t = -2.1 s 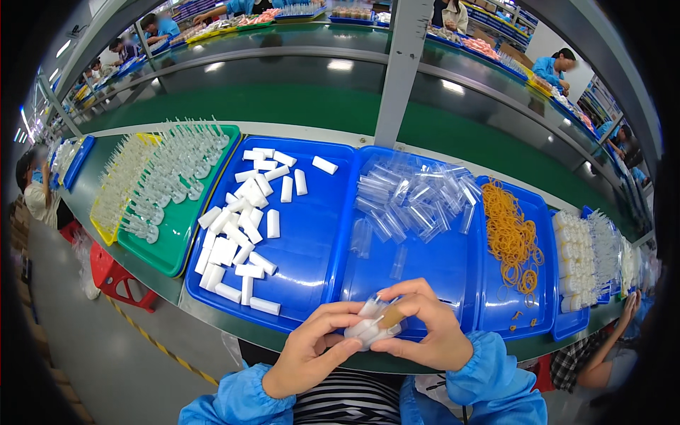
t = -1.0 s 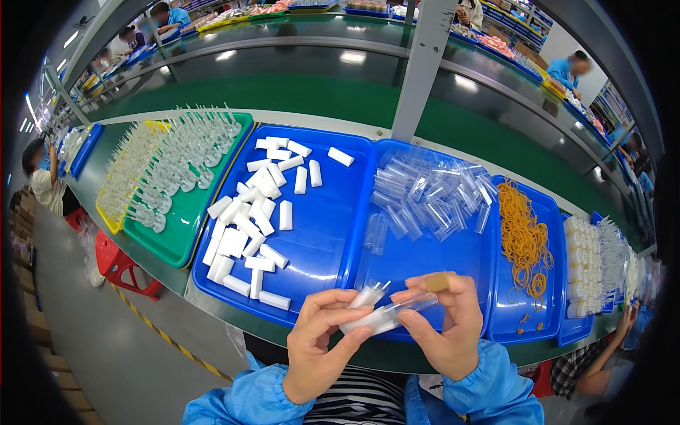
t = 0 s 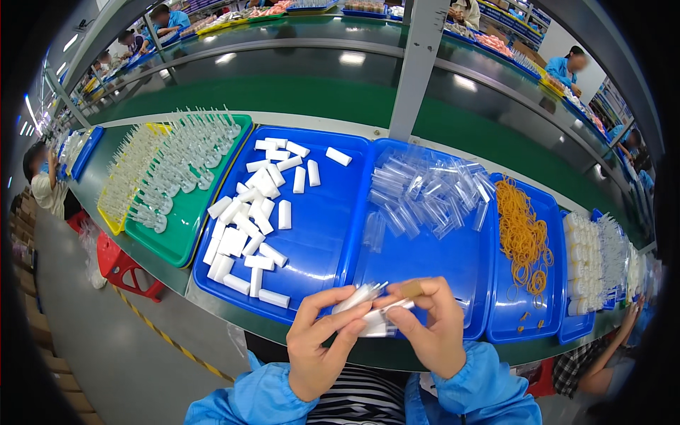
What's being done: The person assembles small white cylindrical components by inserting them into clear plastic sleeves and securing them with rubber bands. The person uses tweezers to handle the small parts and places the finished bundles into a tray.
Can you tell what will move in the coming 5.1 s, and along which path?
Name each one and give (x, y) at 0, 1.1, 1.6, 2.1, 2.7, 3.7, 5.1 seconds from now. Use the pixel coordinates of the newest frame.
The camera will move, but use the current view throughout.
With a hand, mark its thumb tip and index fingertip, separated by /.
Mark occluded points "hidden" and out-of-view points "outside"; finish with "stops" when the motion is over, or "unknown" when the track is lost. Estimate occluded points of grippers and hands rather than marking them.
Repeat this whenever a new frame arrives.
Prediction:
bundle of white pieces in clear sleeves: (370, 311) (376, 300) (383, 319) (390, 339) (347, 340) (415, 322) (411, 355)
orange rubber band: hidden hidden hidden hidden (524, 278) (489, 307) hidden
orange rubber band: hidden hidden hidden hidden hidden (484, 310) (413, 290)
left hand: (361, 323)/(365, 304) (371, 332)/(360, 320) (369, 321)/(372, 291) (405, 354)/(405, 318) (388, 358)/(373, 338) (453, 330)/(440, 317) (432, 375)/(431, 360)
right hand: (389, 314)/(405, 291) (371, 331)/(393, 273) (378, 345)/(394, 291) (379, 354)/(390, 313) (525, 277)/(528, 271) (509, 295)/(505, 293) (400, 383)/(417, 319)

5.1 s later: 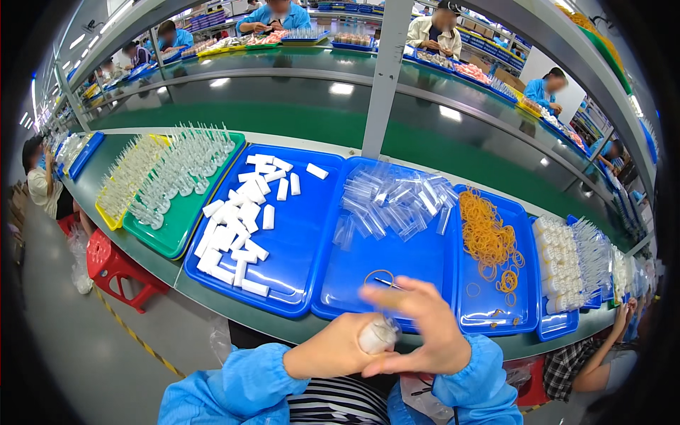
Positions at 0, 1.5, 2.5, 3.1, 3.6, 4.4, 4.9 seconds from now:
bundle of white pieces in clear sleeves: (378, 336) (358, 331) (354, 323) (361, 338) (361, 337) (363, 319) (360, 331)
metal tweezers: (391, 285) (391, 285) (402, 286) (417, 291) (414, 319) (411, 284) (411, 284)
orange rubber band: hidden hidden (342, 336) (347, 348) (350, 346) (353, 325) (355, 329)
orange rubber band: (379, 282) (379, 282) (379, 282) (416, 284) (417, 311) (389, 279) (389, 279)
left hand: (400, 355)/(398, 342) (365, 326)/(375, 328) (380, 347)/(378, 328) (385, 360)/(379, 339) (388, 356)/(379, 343) (377, 334)/(380, 312) (377, 345)/(383, 325)
right hand: (369, 360)/(378, 293) (387, 374)/(376, 315) (415, 294)/(417, 282) (398, 306)/(407, 286) (394, 326)/(402, 304) (362, 346)/(366, 301) (361, 342)/(364, 316)

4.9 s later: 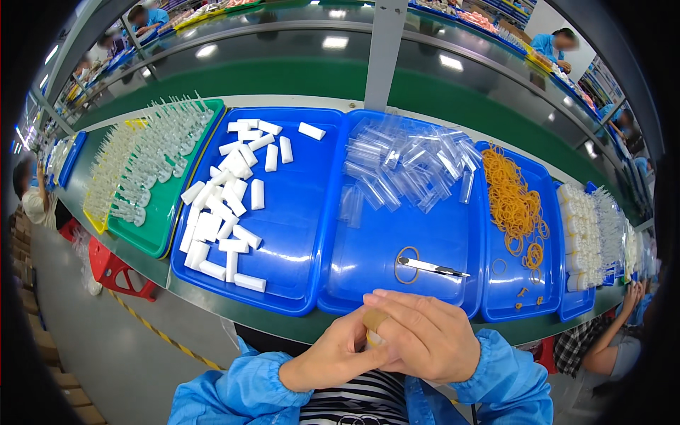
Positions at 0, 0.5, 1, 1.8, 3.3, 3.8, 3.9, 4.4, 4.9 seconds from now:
bundle of white pieces in clear sleeves: (375, 331) (387, 326) (395, 331) (384, 334) hidden hidden hidden hidden hidden
orange rubber band: (370, 330) (372, 334) (379, 335) (384, 332) hidden hidden hidden hidden hidden
clear pronged plastic holder: hidden hidden hidden hidden hidden hidden hidden (184, 148) (168, 159)
pile of white cylindrical pieces: (224, 204) (224, 204) (224, 204) (224, 204) (224, 204) (240, 201) (242, 204) (206, 224) (206, 224)
left hand: (396, 348)/(402, 320) (402, 344)/(387, 276) (400, 358)/(398, 296) (379, 367)/(377, 297) (223, 252)/(213, 223) (268, 231)/(253, 193) (271, 239)/(265, 202) (185, 177)/(190, 165) (174, 185)/(174, 171)
right hand: (377, 345)/(380, 316) (395, 351)/(400, 294) (389, 347)/(405, 300) (390, 368)/(393, 296) (560, 269)/(568, 250) (267, 147)/(262, 120) (255, 145)/(252, 117) (268, 171)/(253, 164) (265, 202)/(244, 195)

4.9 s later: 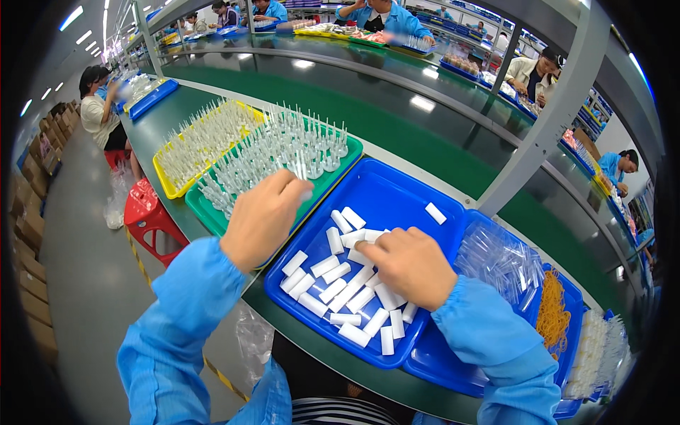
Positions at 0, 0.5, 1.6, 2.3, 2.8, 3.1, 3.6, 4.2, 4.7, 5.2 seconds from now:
clear pronged plastic holder: (302, 178) (394, 355) (356, 334) (375, 339) (367, 341) (338, 309) (364, 322) (373, 331) (368, 322) (348, 323)
white cylindrical piece: hidden (439, 299) (365, 325) hidden hidden hidden hidden hidden hidden hidden
white cylindrical piece: hidden hidden hidden (393, 319) (372, 338) (347, 306) hidden hidden hidden hidden
white cylindrical piece: hidden hidden hidden hidden hidden hidden (394, 275) (388, 322) (375, 321) (357, 321)
left hand: (297, 205)/(305, 194) (379, 379)/(391, 367) (353, 352)/(354, 347) (356, 369)/(377, 360) (357, 356)/(348, 347) (340, 337)/(339, 326) (343, 354)/(365, 345) (352, 359)/(373, 353) (353, 344)/(348, 334) (343, 348)/(349, 338)
right hand: (382, 262)/(367, 248) (443, 296)/(438, 277) (401, 294)/(397, 282) (400, 316)/(397, 295) (377, 349)/(380, 312) (378, 294)/(390, 280) (397, 277)/(396, 262) (400, 310)/(396, 302) (396, 322)/(394, 300) (389, 320)/(385, 303)

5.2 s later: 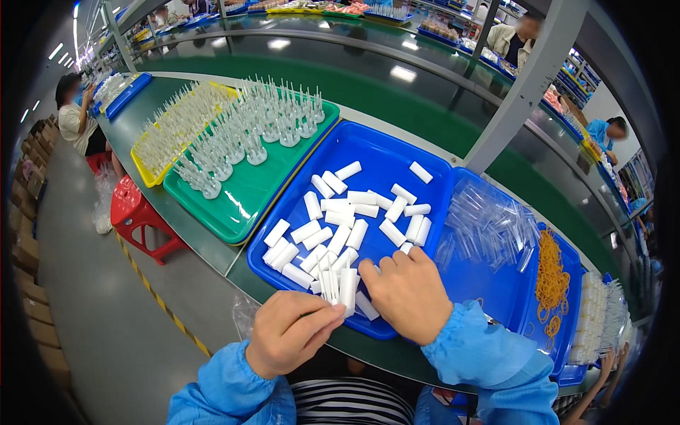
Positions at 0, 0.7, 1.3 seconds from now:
clear pronged plastic holder: (338, 292) (371, 298) (391, 317)
left hand: (336, 320)/(340, 308) (358, 343)/(373, 323) (367, 354)/(392, 341)
right hand: (382, 287)/(376, 269) (377, 323)/(366, 292) (423, 267)/(417, 247)

